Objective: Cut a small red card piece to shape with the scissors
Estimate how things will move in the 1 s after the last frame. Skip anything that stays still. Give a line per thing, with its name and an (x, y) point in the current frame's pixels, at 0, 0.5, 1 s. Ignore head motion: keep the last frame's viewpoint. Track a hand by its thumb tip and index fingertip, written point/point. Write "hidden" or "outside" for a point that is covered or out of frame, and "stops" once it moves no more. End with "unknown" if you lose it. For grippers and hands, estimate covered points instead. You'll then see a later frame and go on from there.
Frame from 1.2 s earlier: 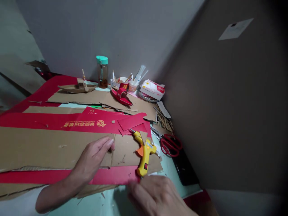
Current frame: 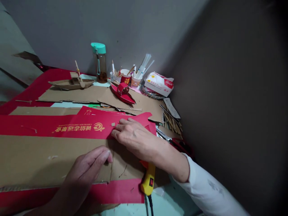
left hand: (111, 149)/(108, 164) (109, 146)/(109, 160) (110, 147)/(108, 154)
right hand: (118, 137)/(119, 143) (113, 137)/(111, 138) (127, 150)/(124, 150)

